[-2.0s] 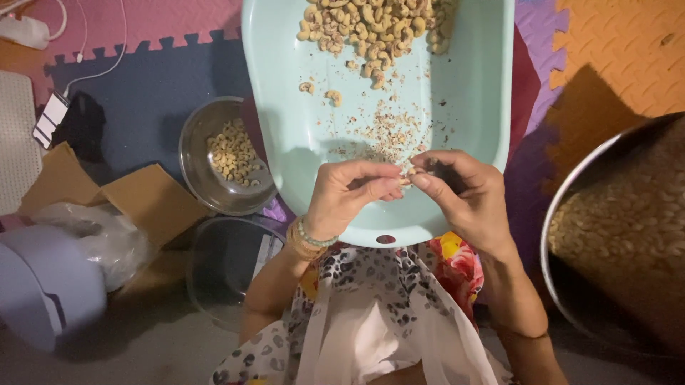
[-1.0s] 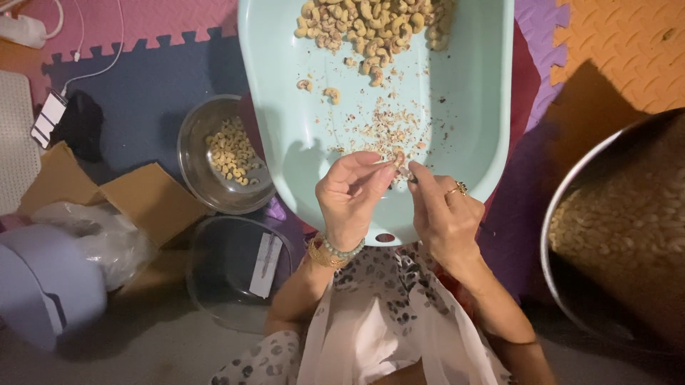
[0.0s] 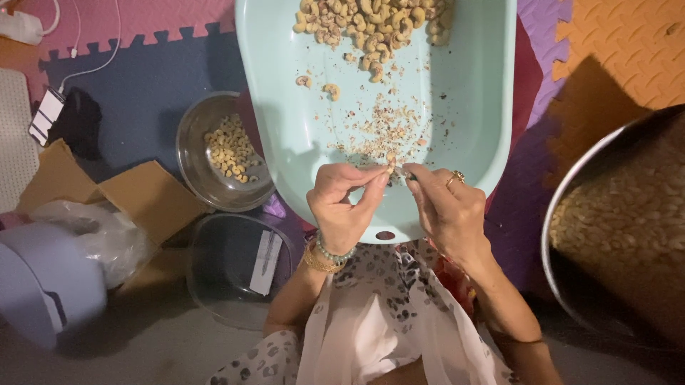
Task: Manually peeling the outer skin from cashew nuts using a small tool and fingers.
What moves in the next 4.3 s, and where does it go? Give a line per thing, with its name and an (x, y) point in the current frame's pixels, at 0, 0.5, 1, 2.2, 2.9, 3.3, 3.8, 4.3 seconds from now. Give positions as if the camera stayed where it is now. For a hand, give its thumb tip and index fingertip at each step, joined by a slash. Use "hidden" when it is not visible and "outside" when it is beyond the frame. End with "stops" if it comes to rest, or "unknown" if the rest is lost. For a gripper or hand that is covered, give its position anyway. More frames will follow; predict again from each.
small peeling knife: (407, 175) (423, 158) (403, 176) (397, 170) (403, 159) (408, 167) (400, 177) (401, 179)
cashew nut: (391, 164) (385, 168) (392, 161) (378, 165) (369, 170) (381, 173) stops
left hand: (386, 176)/(372, 171) (373, 180)/(355, 167) (381, 174)/(364, 160) (369, 174)/(348, 160) (353, 176)/(339, 147) (380, 180)/(364, 157) (377, 169)/(373, 159) (375, 170)/(371, 161)
right hand: (416, 177)/(405, 172) (429, 161)/(418, 150) (409, 182)/(401, 169) (405, 171)/(394, 161) (407, 163)/(396, 153) (390, 176)/(388, 170) (410, 180)/(403, 167) (412, 179)/(405, 167)

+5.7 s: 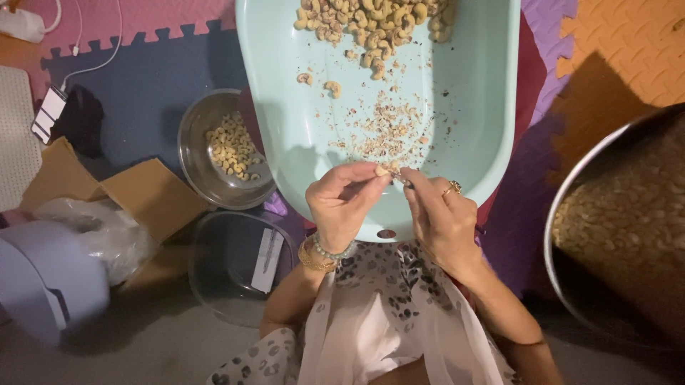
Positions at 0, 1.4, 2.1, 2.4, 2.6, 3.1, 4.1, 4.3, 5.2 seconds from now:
small peeling knife: (402, 181) (405, 193) (402, 194) (399, 195) (400, 191) (407, 193) (406, 188) (426, 187) (426, 165)
cashew nut: (383, 171) (389, 182) (388, 182) (388, 187) (387, 184) (390, 184) (390, 179) (371, 186) hidden
left hand: (388, 180)/(375, 167) (380, 188)/(386, 169) (384, 194)/(386, 169) (384, 196)/(387, 171) (382, 195)/(386, 170) (386, 201)/(385, 172) (379, 187)/(390, 171) (366, 193)/(376, 177) (316, 96)/(315, 77)
right hand: (414, 186)/(405, 173) (413, 198)/(400, 186) (411, 198)/(398, 188) (408, 198)/(396, 187) (408, 192)/(400, 181) (416, 197)/(403, 185) (411, 193)/(403, 179) (430, 192)/(416, 179) (431, 167)/(418, 163)

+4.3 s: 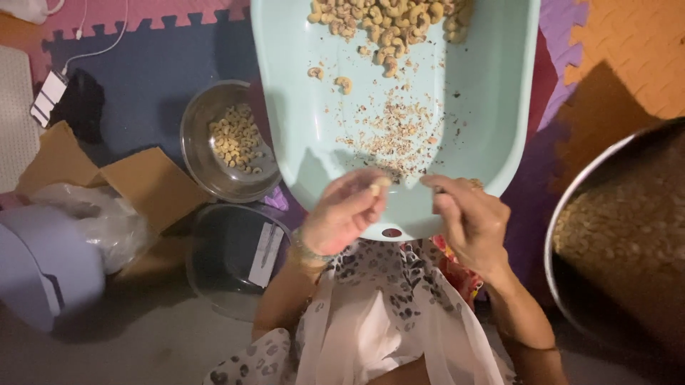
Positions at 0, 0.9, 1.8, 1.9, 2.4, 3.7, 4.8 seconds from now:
small peeling knife: (435, 188) (434, 166) (435, 161) (435, 162) (429, 158) (441, 161) (498, 129)
cashew nut: (344, 83) (344, 83) (347, 35) (359, 75) (405, 150) hidden hidden
left hand: (373, 192)/(384, 176) (325, 92)/(325, 73) (344, 45)/(344, 14) (353, 78)/(366, 61) (390, 151)/(405, 135) (348, 100)/(350, 92) (451, 97)/(457, 78)
right hand: (439, 193)/(425, 179) (440, 168)/(426, 163) (435, 171)/(431, 158) (438, 166)/(427, 157) (432, 165)/(420, 148) (438, 163)/(428, 155) (487, 139)/(488, 122)

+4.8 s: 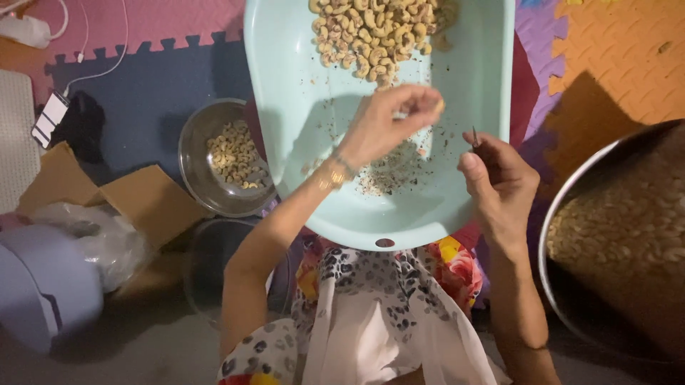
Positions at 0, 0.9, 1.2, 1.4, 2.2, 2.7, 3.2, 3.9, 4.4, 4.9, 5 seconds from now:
small peeling knife: (476, 144) (416, 175) (416, 176) (420, 177) (412, 184) (413, 188) (407, 192) (404, 190) (411, 181) (403, 194) (403, 193)
cashew nut: (439, 106) (405, 159) (403, 162) (405, 173) (398, 172) (397, 181) (394, 177) (392, 177) (391, 187) (390, 179) (391, 179)
left hand: (432, 114)/(437, 96) (395, 167)/(403, 146) (394, 170)/(400, 153) (395, 177)/(401, 162) (391, 180)/(392, 165) (387, 187)/(391, 171) (392, 186)/(393, 169) (388, 186)/(388, 170) (387, 192)/(390, 175) (384, 187)/(386, 165) (384, 187)/(387, 167)
right hand: (466, 154)/(467, 137) (427, 183)/(422, 169) (427, 181)/(421, 169) (430, 176)/(421, 165) (420, 187)/(414, 178) (421, 191)/(412, 179) (415, 195)/(407, 183) (415, 193)/(405, 186) (421, 182)/(412, 174) (411, 197)/(403, 186) (411, 197)/(403, 186)

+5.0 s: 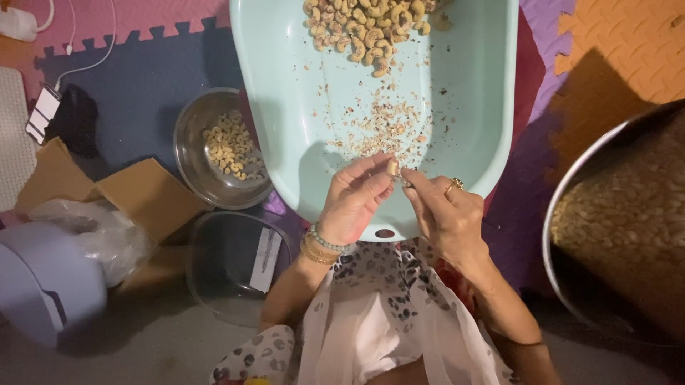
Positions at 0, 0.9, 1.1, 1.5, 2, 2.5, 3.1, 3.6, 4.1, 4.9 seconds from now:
small peeling knife: (405, 182) (408, 172) (409, 174) (419, 189) (416, 192) (402, 184) (411, 180) (402, 186) (396, 185) (402, 189)
cashew nut: (393, 168) (387, 181) (390, 178) (394, 180) (392, 182) (387, 173) (391, 179) (386, 174) stops
left hand: (386, 176)/(388, 155) (384, 188)/(385, 167) (385, 189)/(385, 167) (391, 187)/(388, 170) (391, 186)/(392, 174) (387, 176)/(386, 166) (389, 182)/(390, 170) (388, 181)/(382, 171) (388, 184)/(382, 173) (383, 187)/(381, 177)
right hand: (414, 186)/(405, 175) (413, 171)/(404, 163) (407, 177)/(399, 166) (397, 190)/(398, 175) (402, 192)/(400, 179) (414, 188)/(407, 179) (418, 182)/(411, 176) (413, 189)/(404, 183) stops

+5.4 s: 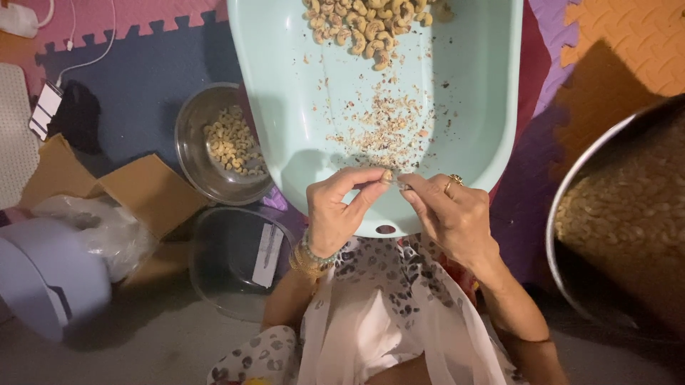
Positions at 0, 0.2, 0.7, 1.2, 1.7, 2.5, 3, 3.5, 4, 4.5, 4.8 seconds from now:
small peeling knife: (402, 185) (403, 179) (404, 187) (402, 187) (414, 179) (405, 188) (409, 173) (404, 186) (404, 187) (431, 180) (432, 178)
cashew nut: (387, 175) (396, 189) (385, 175) (389, 176) (390, 182) (387, 176) (396, 190) (386, 175) (388, 175) (390, 186) (393, 185)
left hand: (385, 183)/(383, 172) (389, 192)/(392, 183) (382, 181)/(385, 170) (385, 184)/(387, 173) (391, 190)/(389, 178) (384, 181)/(381, 172) (392, 193)/(393, 183) (387, 185)/(383, 169) (384, 182)/(380, 171) (383, 191)/(389, 181) (383, 185)/(394, 175)
right hand: (411, 189)/(404, 182) (411, 180)/(406, 173) (409, 190)/(404, 182) (411, 188)/(402, 181) (420, 181)/(412, 175) (415, 189)/(406, 182) (415, 174)/(406, 169) (411, 191)/(403, 180) (410, 191)/(404, 182) (410, 181)/(406, 169) (403, 180)/(403, 179)

